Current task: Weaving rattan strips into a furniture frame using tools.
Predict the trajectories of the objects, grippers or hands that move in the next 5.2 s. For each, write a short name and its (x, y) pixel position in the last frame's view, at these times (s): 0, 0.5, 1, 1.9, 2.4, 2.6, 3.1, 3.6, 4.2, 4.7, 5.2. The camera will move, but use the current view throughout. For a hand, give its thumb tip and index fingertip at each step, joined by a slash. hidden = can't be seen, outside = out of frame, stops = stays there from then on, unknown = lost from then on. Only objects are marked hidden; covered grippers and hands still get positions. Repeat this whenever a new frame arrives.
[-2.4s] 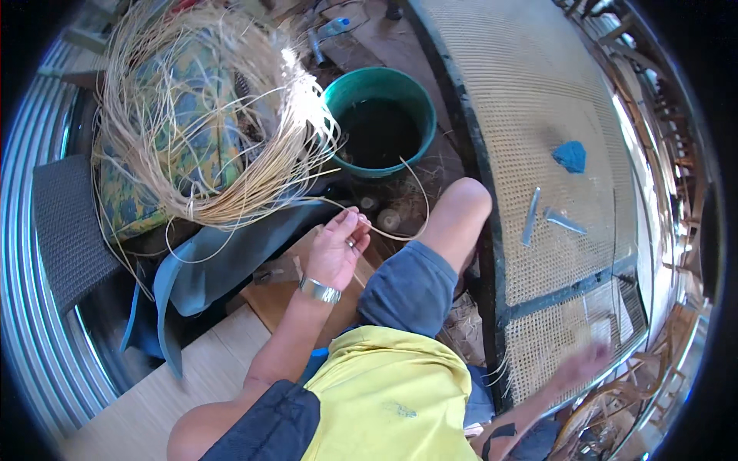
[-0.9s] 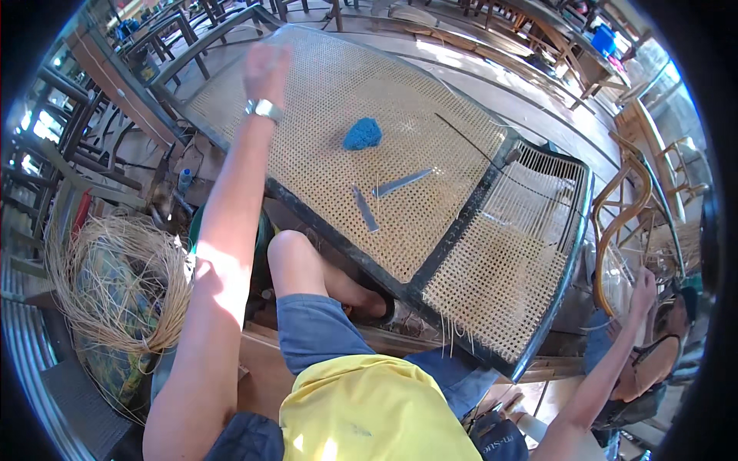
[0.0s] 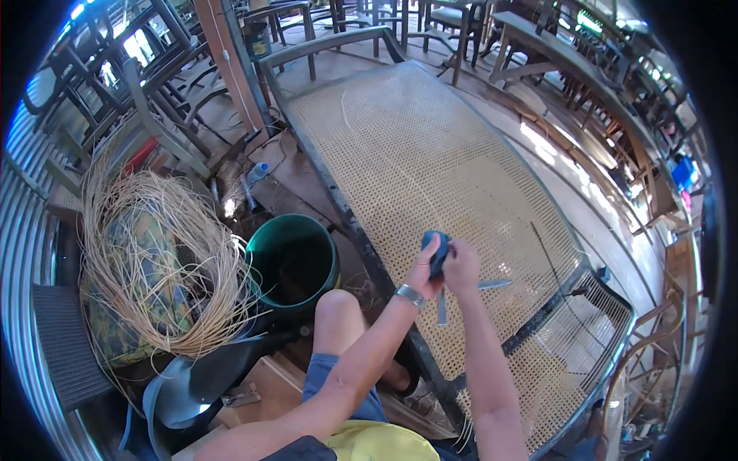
blue sponge: (436, 252) (331, 169) (332, 176) (508, 317) (512, 336) (492, 310) (477, 303) (487, 318) (428, 218) stops
long rattan strip: (398, 184) (436, 242) (477, 315) (542, 319) (526, 384) (526, 378) (541, 375) (561, 443) (550, 460) outside (508, 408)
left hand: (433, 235)/(442, 243) (321, 156)/(338, 168) (342, 160)/(356, 171) (499, 334)/(510, 302) (499, 359)/(518, 324) (483, 329)/(497, 301) (469, 323)/(477, 302) (479, 330)/(486, 305) (437, 249)/(438, 227) (500, 381)/(501, 375) (472, 340)/(465, 330)
right hand: (450, 247)/(449, 243) (549, 332)/(547, 324) (602, 400)/(610, 390) (523, 360)/(531, 341) (541, 397)/(542, 387) (556, 416)/(557, 414) (597, 425)/(600, 422) (517, 391)/(517, 389) (533, 414)/(532, 411) (500, 414)/(498, 410) outside

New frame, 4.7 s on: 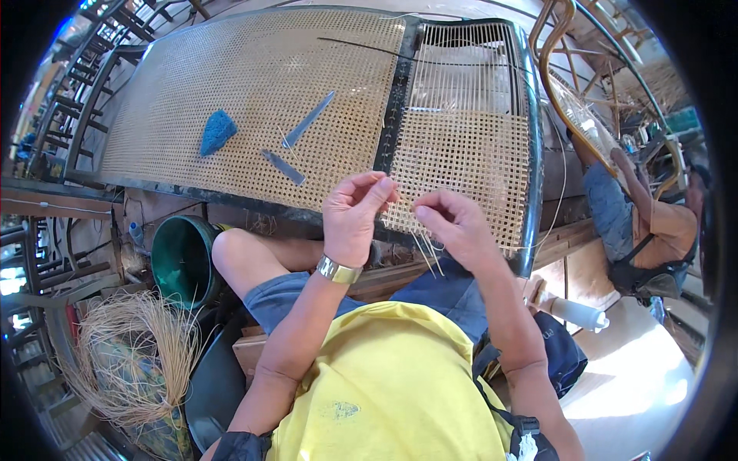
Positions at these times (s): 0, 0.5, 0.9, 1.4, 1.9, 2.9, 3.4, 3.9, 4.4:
long rattan strip: (536, 242) (444, 198) (461, 202) (443, 238) (546, 230) (530, 206) (521, 215) (510, 293) (523, 296)
yellow-handled pruning shears: hidden hidden hidden (521, 342) (521, 342) (521, 342) (509, 369) (535, 358) (547, 342)
left hand: (381, 181)/(379, 174) (313, 173)/(301, 172) (290, 177)/(288, 176) (428, 226)/(422, 224) (418, 219)/(416, 213) (381, 177)/(397, 168) (370, 183)/(381, 175) (499, 278)/(499, 277) (514, 311)/(510, 310)
right hand: (426, 212)/(421, 209) (580, 237)/(581, 240) (620, 255)/(622, 255) (458, 244)/(464, 224) (447, 263)/(452, 250) (489, 367)/(505, 358) (482, 382)/(492, 376) (499, 371)/(490, 348) (516, 330)/(510, 316)

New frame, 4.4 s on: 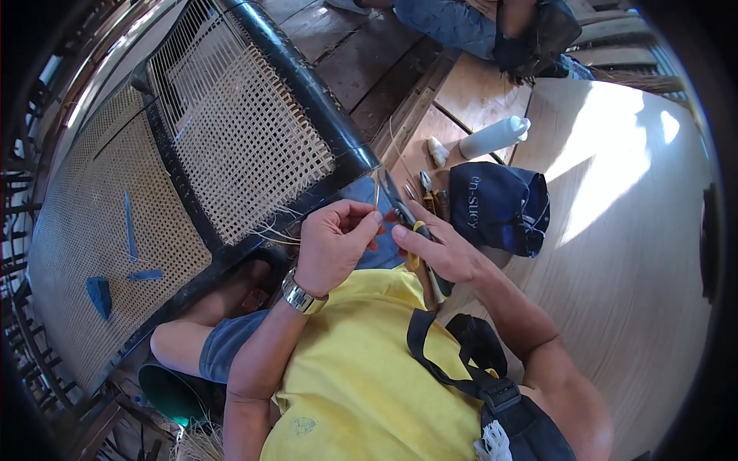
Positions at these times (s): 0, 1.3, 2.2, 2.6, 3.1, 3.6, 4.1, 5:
long rattan strip: (377, 190) (292, 157) (268, 56) (236, 73) (215, 84) (210, 99) (213, 104) (204, 108)
short flat metal blade: (144, 274) (144, 274) hidden hidden hidden (196, 187) (193, 164) (191, 127)
left hand: (378, 214)/(379, 214) (277, 168)/(265, 157) (146, 284)/(138, 285) (132, 279)/(131, 275) (142, 250)/(146, 246) (186, 199)/(192, 195) (184, 139)/(185, 144) (184, 134)/(185, 139)
right hand: (396, 231)/(390, 216) (308, 159)/(302, 157) (275, 53)/(271, 51) (236, 71)/(237, 68) (216, 82)/(219, 81) (211, 95)/(215, 93) (206, 108)/(213, 106) (202, 110)/(206, 107)

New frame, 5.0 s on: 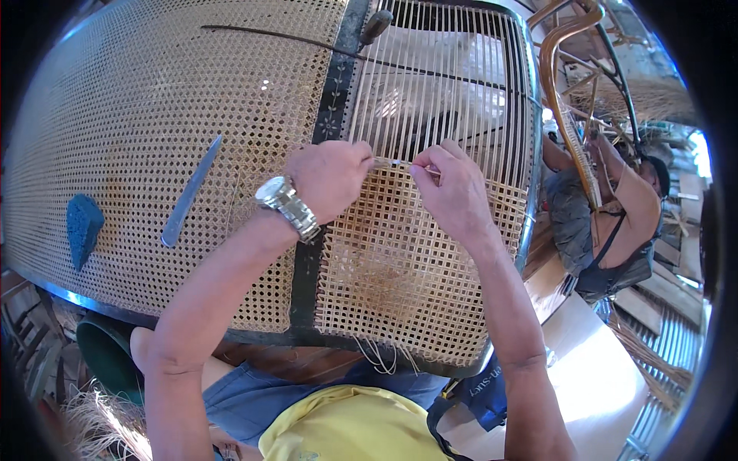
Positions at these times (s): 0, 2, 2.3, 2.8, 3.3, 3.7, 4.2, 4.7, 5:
long rattan strip: (422, 169) (398, 162) (409, 161) (410, 162) (400, 163) (402, 163) (472, 171) (533, 182) (518, 152)
short flat metal blade: (382, 163) (342, 164) hidden hidden hidden hidden (332, 153) (476, 168) hidden
left hand: (369, 163)/(359, 162) (347, 168)/(334, 169) (355, 168)/(342, 169) (355, 172)/(346, 172) (348, 170)/(337, 171) (348, 168)/(337, 170) (329, 158)/(323, 169) (464, 179)/(450, 181) (507, 174)/(493, 168)
right hand: (419, 169)/(423, 169) (415, 160)/(423, 169) (422, 156)/(431, 160) (421, 160)/(430, 163) (420, 161)/(426, 166) (414, 163)/(425, 165) (462, 194)/(465, 192) (538, 190)/(537, 184) (523, 162)/(519, 159)

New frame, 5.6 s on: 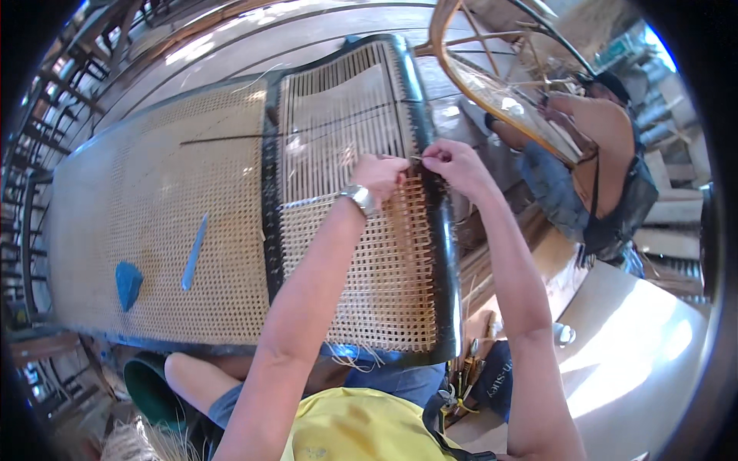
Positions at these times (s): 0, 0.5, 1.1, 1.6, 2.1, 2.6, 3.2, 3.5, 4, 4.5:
long rattan strip: (416, 158) (411, 159) (414, 159) (413, 161) (410, 160) (511, 177) (473, 186) (412, 161) stops
left hand: (408, 161)/(403, 173) (409, 166)/(405, 175) (403, 163)/(399, 169) (395, 165)/(394, 171) (384, 161)/(385, 165) (399, 160)/(395, 158) (359, 165)/(353, 163) (368, 167)/(367, 165) (380, 168)/(381, 169) (391, 164)/(388, 169)
right hand: (427, 161)/(429, 157) (423, 159)/(426, 155) (426, 161)/(428, 157) (427, 162)/(429, 159) (428, 163)/(433, 160) (596, 209)/(592, 216) (549, 202)/(551, 198) (442, 164)/(448, 154) (427, 167)/(432, 164) (427, 164)/(432, 163)

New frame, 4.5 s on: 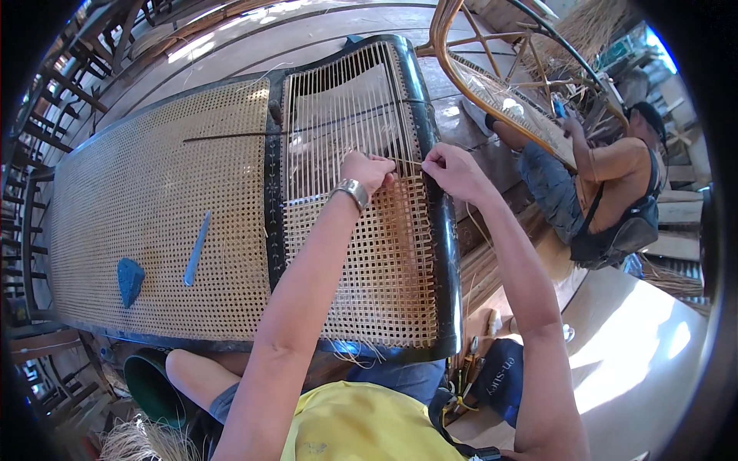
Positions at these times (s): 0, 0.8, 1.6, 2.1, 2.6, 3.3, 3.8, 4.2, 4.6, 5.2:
long rattan strip: (409, 161) (408, 160) (405, 160) (405, 159) (476, 205) (404, 160) (405, 160) (399, 160) (404, 160) (408, 161)
left hand: (392, 164)/(389, 169) (387, 162)/(386, 170) (384, 165)/(380, 171) (378, 166)/(377, 169) (404, 147)/(399, 151) (381, 165)/(380, 170) (382, 165)/(380, 170) (373, 166)/(375, 169) (380, 166)/(376, 169) (374, 150)/(380, 156)

